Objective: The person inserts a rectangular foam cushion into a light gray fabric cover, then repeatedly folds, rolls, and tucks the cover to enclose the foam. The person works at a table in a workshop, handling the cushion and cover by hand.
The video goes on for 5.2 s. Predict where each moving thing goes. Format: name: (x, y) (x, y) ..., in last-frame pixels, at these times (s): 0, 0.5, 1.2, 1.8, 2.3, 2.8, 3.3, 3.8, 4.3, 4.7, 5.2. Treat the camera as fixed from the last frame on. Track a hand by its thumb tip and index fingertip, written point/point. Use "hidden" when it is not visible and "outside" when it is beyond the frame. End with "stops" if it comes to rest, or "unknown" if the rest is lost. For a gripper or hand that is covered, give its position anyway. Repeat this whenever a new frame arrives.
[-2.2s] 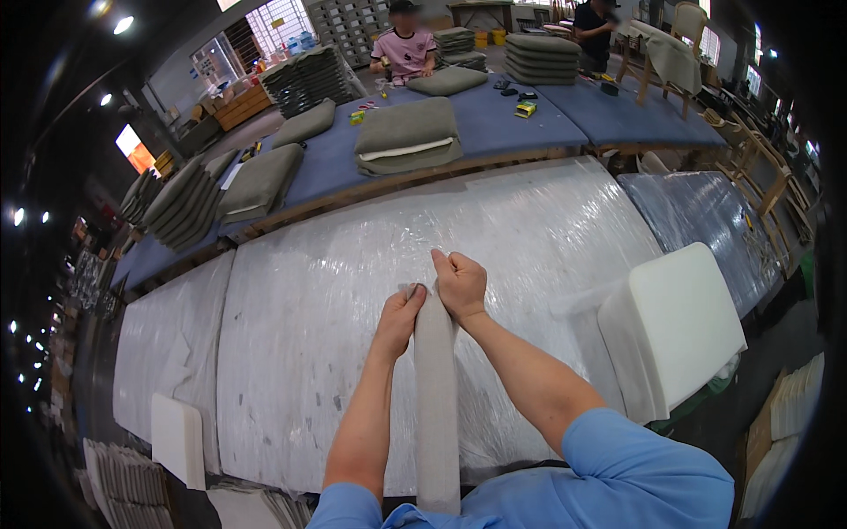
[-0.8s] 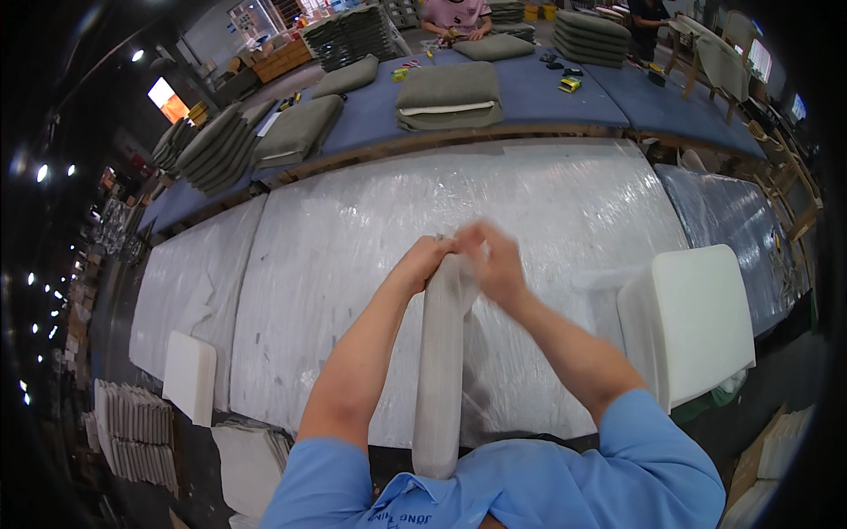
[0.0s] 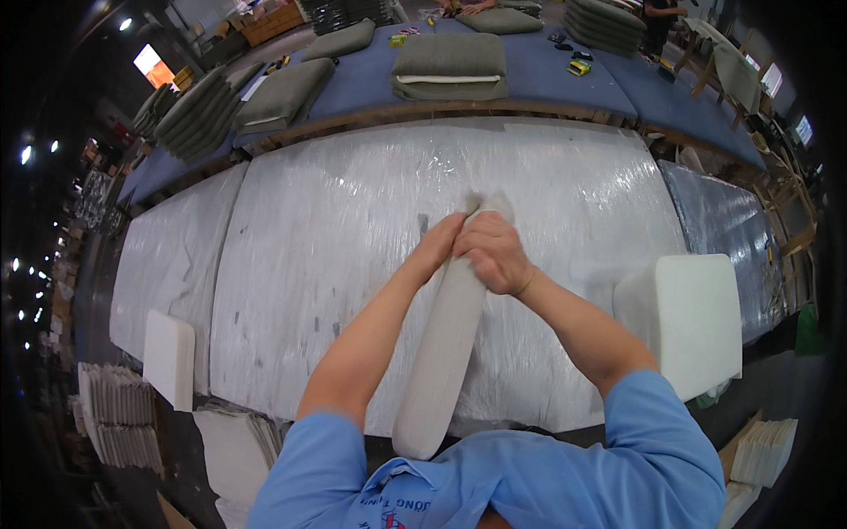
foam cushion in light gray fabric cover: (443, 341) (488, 364) (477, 449) (482, 454) (502, 442) (494, 453) (491, 441) (485, 440) (468, 442) (466, 442) (480, 460)
left hand: (460, 217)/(461, 217) (394, 372)/(391, 356) (410, 438)/(376, 426) (411, 408)/(379, 398) (453, 385)/(445, 372) (463, 376)/(456, 377) (464, 360)/(461, 367) (464, 360)/(457, 365) (413, 374)/(407, 378) (409, 370)/(406, 373) (427, 413)/(428, 407)
right hand: (472, 258)/(464, 252) (581, 290)/(561, 300) (525, 406)/(541, 384) (527, 375)/(553, 349) (526, 360)/(533, 355) (520, 360)/(523, 352) (512, 343)/(516, 349) (506, 341)/(510, 346) (518, 341)/(519, 345) (515, 339)/(517, 342) (520, 394)/(518, 389)

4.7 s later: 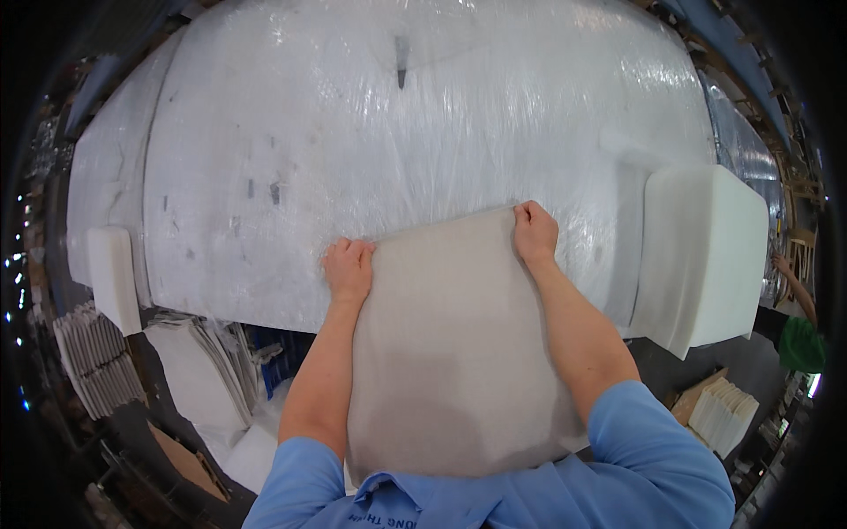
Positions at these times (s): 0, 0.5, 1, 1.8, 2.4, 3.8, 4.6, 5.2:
foam cushion in light gray fabric cover: (450, 346) (470, 378) (473, 362) (462, 355) (484, 353) (485, 328) (552, 365) (583, 278)
left hand: (370, 244)/(365, 248) (397, 309)/(398, 299) (379, 306)/(347, 272) (353, 267)/(330, 277) (253, 372)/(275, 329) (326, 373)/(311, 334) (589, 324)/(608, 278) (611, 343)/(584, 278)
right hand: (517, 206)/(518, 211) (525, 286)/(523, 279) (545, 270)/(560, 241) (524, 232)/(533, 255) (650, 296)/(629, 284) (646, 241)/(593, 230) (667, 278)/(614, 271) (615, 259)/(582, 269)

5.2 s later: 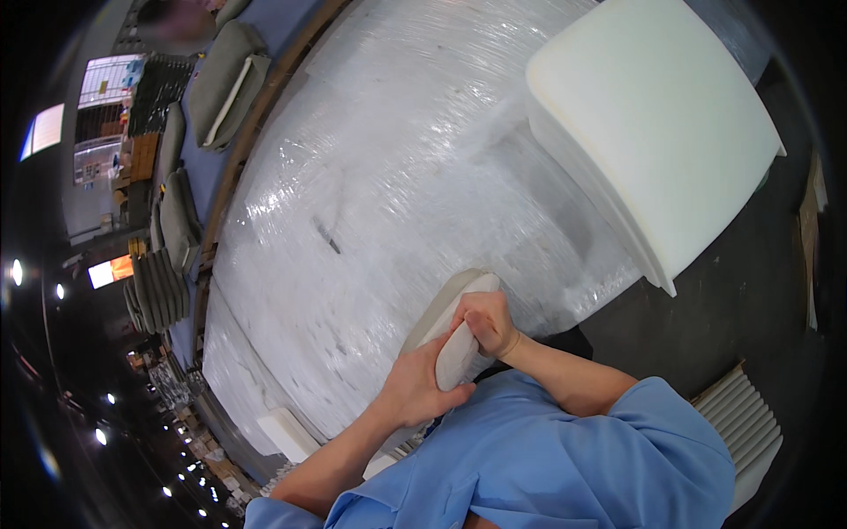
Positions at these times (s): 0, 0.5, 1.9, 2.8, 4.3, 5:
foam cushion in light gray fabric cover: (434, 354) (453, 363) (453, 379) (458, 369) (435, 368) (434, 410)
left hand: (474, 387)/(458, 338) (450, 327)/(467, 322) (449, 340)/(470, 317) (455, 291)/(473, 287) (449, 304)/(460, 304) (376, 459)/(388, 435)
right hand: (465, 314)/(463, 326) (487, 305)/(479, 312) (486, 369)/(469, 354) (490, 285)/(481, 287) (488, 279)/(477, 281) (481, 339)/(481, 336)

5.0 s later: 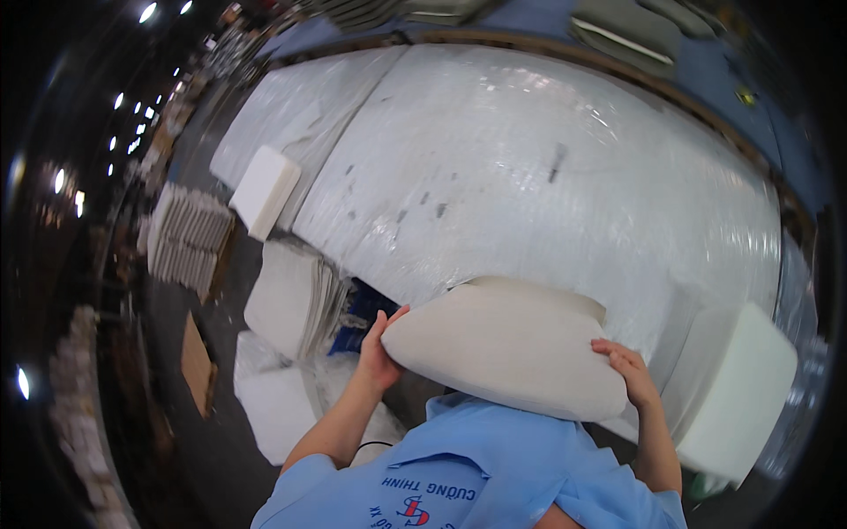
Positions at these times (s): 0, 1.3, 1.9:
foam cushion in light gray fabric cover: (503, 346) (462, 298) (492, 300)
left hand: (380, 310)/(411, 307) (451, 271)/(456, 270) (464, 271)/(468, 276)
right hand: (609, 353)/(594, 350) (419, 252)/(431, 282) (446, 259)/(453, 283)

